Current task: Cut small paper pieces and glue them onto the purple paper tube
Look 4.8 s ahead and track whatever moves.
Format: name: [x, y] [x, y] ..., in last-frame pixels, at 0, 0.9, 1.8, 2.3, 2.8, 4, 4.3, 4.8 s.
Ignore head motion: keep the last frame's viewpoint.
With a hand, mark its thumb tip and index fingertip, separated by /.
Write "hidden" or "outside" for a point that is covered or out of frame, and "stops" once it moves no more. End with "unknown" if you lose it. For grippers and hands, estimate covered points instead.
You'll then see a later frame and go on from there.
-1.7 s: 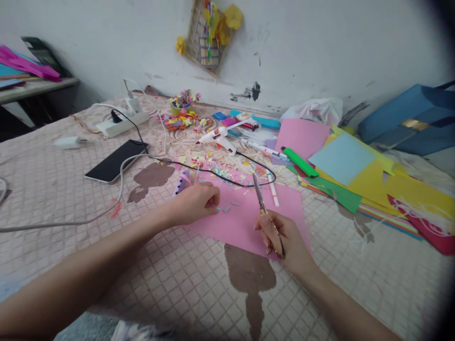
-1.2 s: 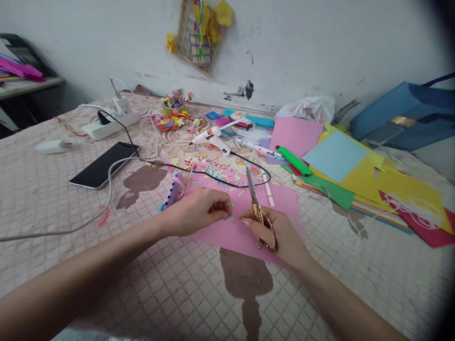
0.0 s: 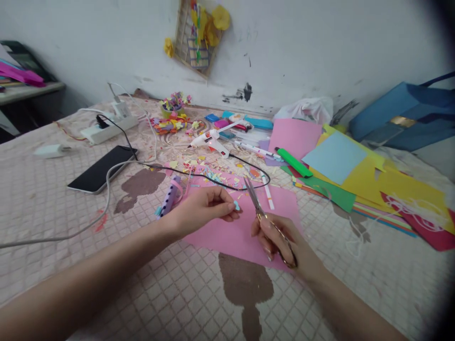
gold-handled scissors: [261, 215] [264, 232] [264, 232] [264, 232] [258, 229] stops
small light blue paper piece: [237, 206] [228, 200] [227, 199] [227, 200] [231, 194] [232, 195] stops
left hand: [239, 208]/[235, 210] [230, 201]/[224, 202] [228, 201]/[222, 202] [229, 200]/[223, 203] [232, 195]/[226, 200] [232, 197]/[230, 202] stops
right hand: [259, 217]/[256, 237] [260, 239]/[273, 254] [259, 240]/[275, 254] [258, 240]/[275, 252] [255, 237]/[258, 253] [250, 233]/[256, 252] [250, 233]/[256, 252] [254, 236]/[255, 254]

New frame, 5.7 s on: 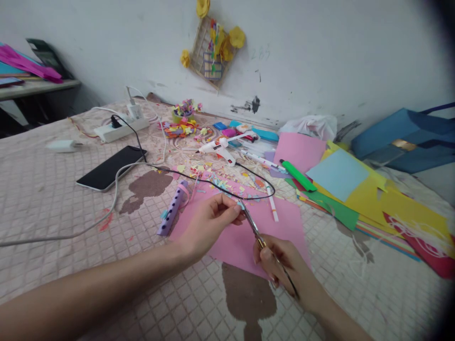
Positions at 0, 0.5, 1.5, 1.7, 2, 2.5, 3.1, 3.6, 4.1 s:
gold-handled scissors: [261, 242] [261, 242] [261, 242] [261, 242] [261, 242] [262, 242] [263, 243] [263, 240] [268, 231]
left hand: [241, 207]/[239, 212] [241, 207]/[239, 212] [242, 206]/[239, 213] [243, 207]/[239, 212] [243, 207]/[239, 212] [244, 208]/[239, 212] [244, 208]/[238, 213] [241, 205]/[237, 209] [215, 200]/[216, 202]
right hand: [259, 247]/[263, 266] [259, 246]/[262, 265] [259, 247]/[263, 266] [258, 245]/[262, 265] [258, 246]/[263, 266] [262, 246]/[265, 266] [261, 246]/[266, 265] [260, 245]/[265, 264] [267, 233]/[265, 254]

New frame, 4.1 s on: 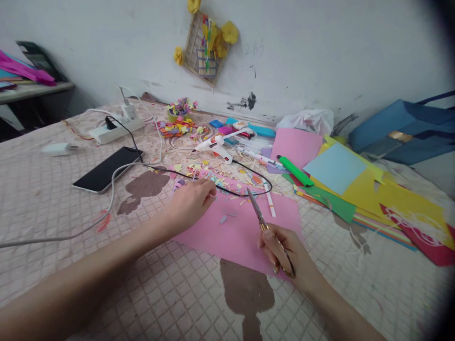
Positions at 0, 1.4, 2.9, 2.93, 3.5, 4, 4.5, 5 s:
gold-handled scissors: [264, 226] [266, 223] [267, 222] [267, 222] [258, 231] [255, 238] stops
small light blue paper piece: [223, 219] [248, 224] [249, 234] [249, 234] [242, 207] stops
left hand: [212, 198]/[213, 200] [245, 224]/[242, 223] [249, 235]/[244, 237] [250, 236]/[244, 237] [242, 208]/[236, 214] stops
right hand: [263, 229]/[262, 249] [247, 237]/[250, 236] [252, 230]/[252, 237] [252, 230]/[252, 238] [255, 233]/[253, 252] [247, 243]/[256, 259] stops

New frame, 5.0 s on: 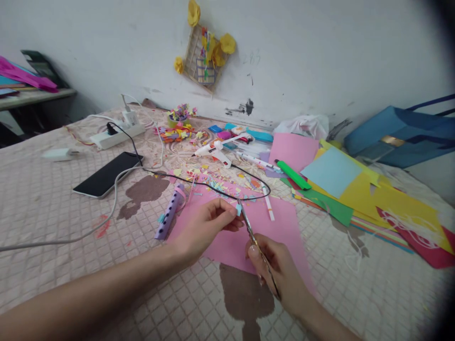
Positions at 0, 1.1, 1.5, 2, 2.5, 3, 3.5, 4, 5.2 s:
gold-handled scissors: [255, 242] [254, 241] [254, 241] [256, 242] [253, 240] [253, 238] [252, 238] [257, 236] [263, 225]
small light blue paper piece: [239, 209] [239, 209] [238, 208] [237, 209] [238, 205] [238, 205] [238, 205] [237, 206] [248, 237]
left hand: [238, 210]/[236, 216] [239, 209]/[235, 216] [238, 209]/[233, 215] [240, 209]/[231, 213] [238, 206]/[236, 213] [238, 207]/[236, 213] [238, 207]/[236, 214] [239, 207]/[234, 213] [247, 238]/[252, 235]
right hand: [245, 248]/[255, 262] [248, 246]/[251, 262] [248, 247]/[253, 263] [249, 248]/[255, 265] [250, 244]/[254, 265] [248, 243]/[253, 261] [246, 241]/[249, 260] [255, 238]/[252, 258] [252, 237]/[262, 246]

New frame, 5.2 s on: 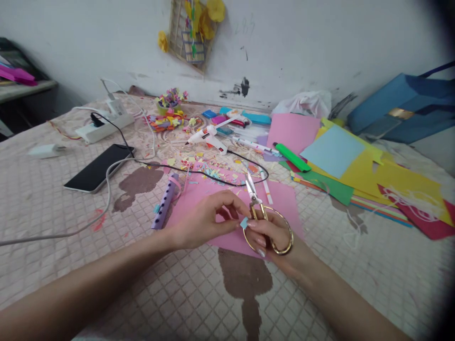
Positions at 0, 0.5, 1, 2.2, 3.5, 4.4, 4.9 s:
gold-handled scissors: [259, 210] [265, 207] [261, 209] [252, 218] [249, 223] stops
small light blue paper piece: [244, 223] [241, 217] [243, 221] [234, 193] stops
left hand: [243, 223]/[248, 220] [245, 219]/[239, 218] [246, 220]/[241, 225] [234, 196]/[231, 202] [231, 193]/[231, 200] stops
right hand: [248, 222]/[258, 230] [250, 215]/[251, 224] [247, 222]/[250, 227] [245, 222]/[247, 239] [242, 226]/[247, 243] stops

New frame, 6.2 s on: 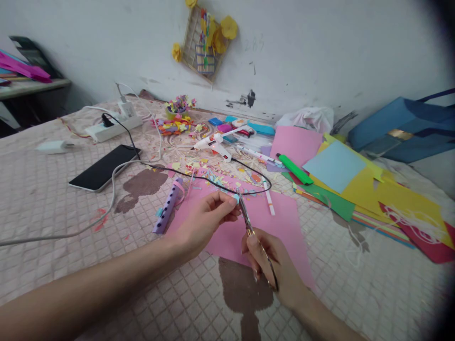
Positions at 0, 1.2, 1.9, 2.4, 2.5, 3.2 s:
gold-handled scissors: [251, 233] [253, 228] [265, 218] [267, 218] [265, 219] [262, 221]
small light blue paper piece: [237, 198] [237, 199] [247, 233] [247, 229] [246, 230] [243, 218]
left hand: [237, 200]/[235, 209] [239, 203]/[235, 210] [253, 230]/[246, 236] [252, 231]/[246, 236] [252, 232]/[245, 237] [244, 217]/[240, 222]
right hand: [247, 234]/[245, 253] [246, 231]/[248, 249] [253, 231]/[255, 237] [251, 229]/[254, 236] [252, 228]/[253, 236] [260, 223]/[253, 241]

